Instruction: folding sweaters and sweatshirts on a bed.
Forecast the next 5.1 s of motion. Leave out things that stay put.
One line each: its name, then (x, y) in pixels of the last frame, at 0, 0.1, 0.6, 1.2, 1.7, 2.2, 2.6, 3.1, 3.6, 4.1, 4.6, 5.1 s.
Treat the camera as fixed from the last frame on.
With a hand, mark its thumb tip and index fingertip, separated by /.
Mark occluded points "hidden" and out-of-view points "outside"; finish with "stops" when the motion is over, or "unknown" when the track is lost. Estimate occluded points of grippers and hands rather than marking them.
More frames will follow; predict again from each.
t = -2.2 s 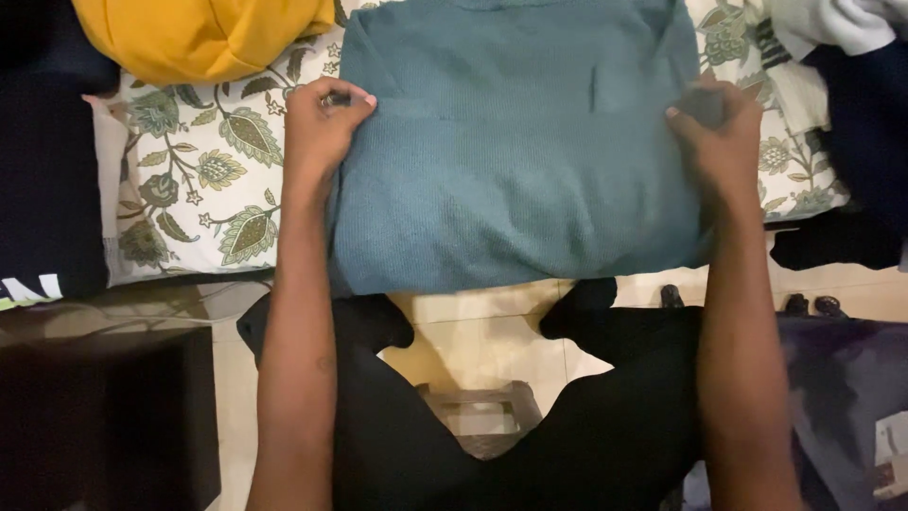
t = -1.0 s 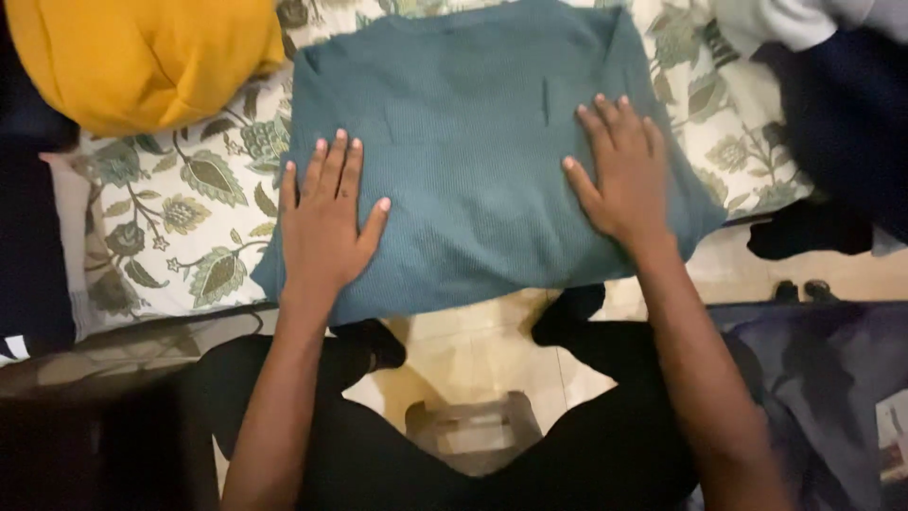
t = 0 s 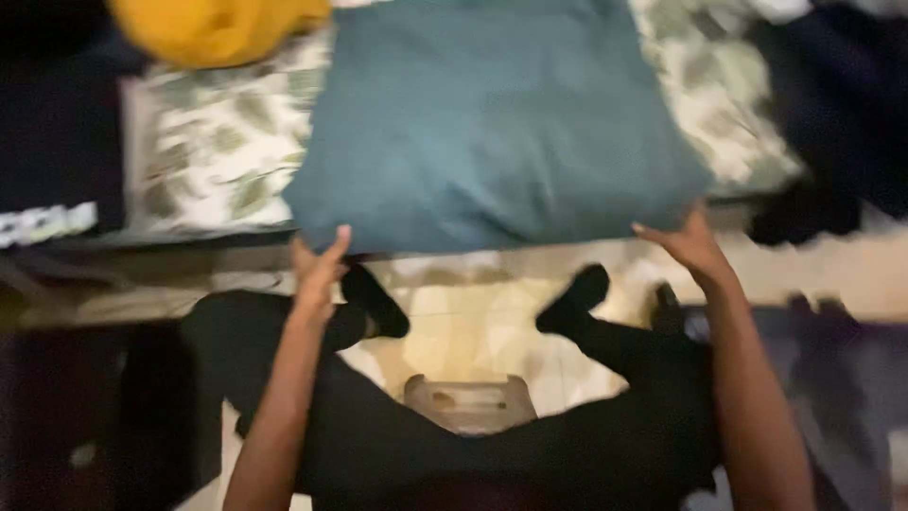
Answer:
teal ribbed sweater: (494, 128) (496, 123) (489, 135) (463, 148) (474, 104) (481, 96) (481, 96) (481, 96) (492, 109) (489, 123) (493, 110) (488, 125)
left hand: (345, 231)/(307, 226) (352, 232)/(309, 225) (321, 259)/(299, 238) (138, 163)/(159, 144) (345, 115)/(319, 76) (410, 95)/(388, 47) (424, 101)/(423, 50) (396, 82)/(371, 43) (407, 50)/(398, 34) (390, 51)/(379, 49) (368, 47)/(358, 42) (361, 72)/(324, 65)
right hand: (634, 225)/(684, 175) (636, 225)/(677, 182) (666, 225)/(698, 181) (801, 116)/(787, 87) (600, 95)/(630, 56) (472, 140)/(494, 74) (483, 97)/(508, 49) (581, 67)/(613, 19) (551, 48)/(554, 15) (544, 56)/(577, 42) (630, 53)/(634, 23) (622, 70)/(649, 44)

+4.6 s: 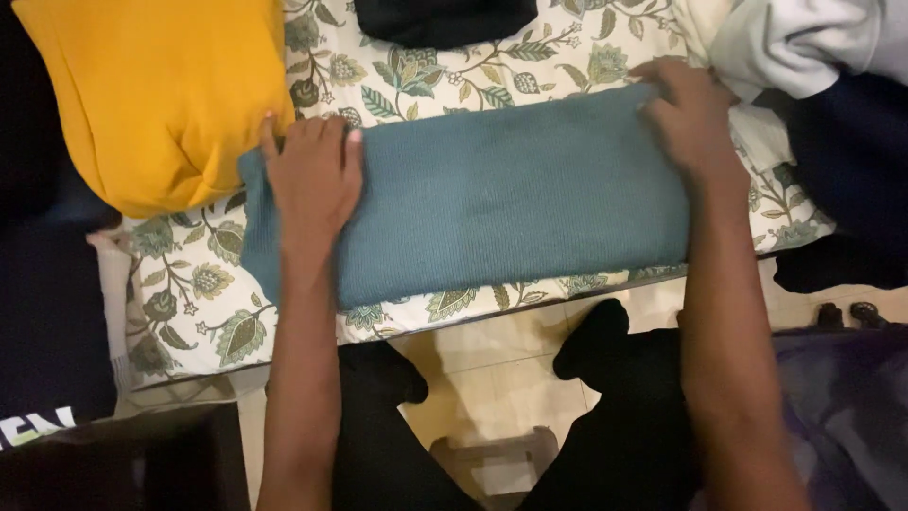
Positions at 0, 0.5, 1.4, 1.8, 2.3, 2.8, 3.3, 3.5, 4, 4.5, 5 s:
teal ribbed sweater: (497, 192) (491, 201) (488, 191) (491, 181) (479, 193) (558, 174) (579, 167) (573, 174) (483, 184) (525, 190) (560, 178)
left hand: (357, 132)/(346, 124) (352, 154)/(312, 149) (357, 155)/(331, 119) (271, 231)/(235, 240) (298, 237)/(282, 227) (471, 210)/(418, 156) (502, 236)/(510, 174) (461, 224)/(491, 171) (357, 227)/(283, 219) (380, 208)/(302, 182) (449, 247)/(506, 200)
right hand: (639, 110)/(641, 75) (630, 122)/(657, 90) (609, 89)/(624, 67) (699, 142)/(768, 125) (680, 183)/(691, 181) (657, 191)/(714, 142) (662, 192)/(714, 159) (658, 196)/(716, 158) (647, 200)/(703, 143) (660, 193)/(730, 137) (656, 196)/(717, 130)

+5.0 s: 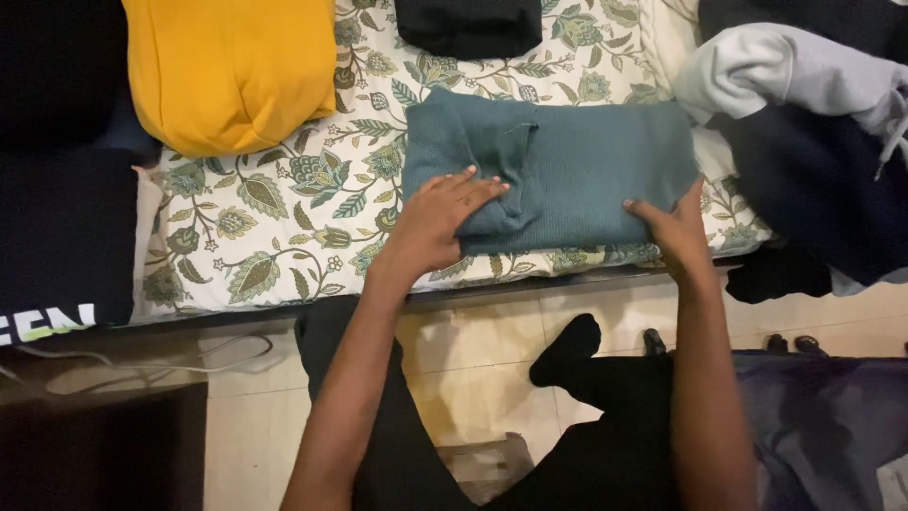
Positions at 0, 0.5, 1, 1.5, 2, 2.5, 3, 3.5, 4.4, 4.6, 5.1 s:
teal ribbed sweater: (550, 173) (554, 174) (551, 177) (546, 178) (543, 179) (490, 175) (476, 176) (474, 166) (444, 173) (367, 136) (447, 140)
left hand: (451, 230)/(505, 188) (515, 205)/(520, 151) (529, 229)/(524, 145) (531, 154)/(519, 111) (503, 205)/(503, 164) (390, 165)/(376, 141) (454, 206)/(463, 176) (496, 255)/(514, 205) (437, 230)/(396, 174) (365, 186)/(300, 161) (449, 215)/(414, 200)
right hand: (629, 206)/(677, 157) (631, 204)/(688, 159) (634, 204)/(675, 154) (622, 206)/(671, 158) (611, 201)/(668, 171) (458, 218)/(448, 184) (507, 162)/(528, 121) (508, 177)/(512, 143) (528, 330)/(524, 305) (531, 194)/(538, 170) (495, 191)/(465, 199)

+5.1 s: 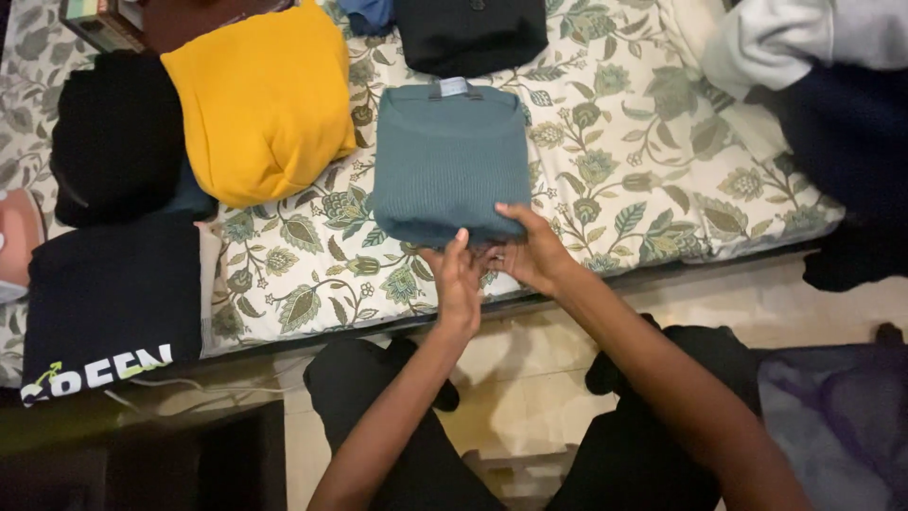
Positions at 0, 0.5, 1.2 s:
teal ribbed sweater: (453, 163) (472, 147) (457, 168)
left hand: (457, 234)/(431, 223) (450, 246)/(444, 222) (448, 234)/(488, 225)
right hand: (502, 205)/(480, 215) (522, 234)/(514, 194) (496, 233)/(510, 194)

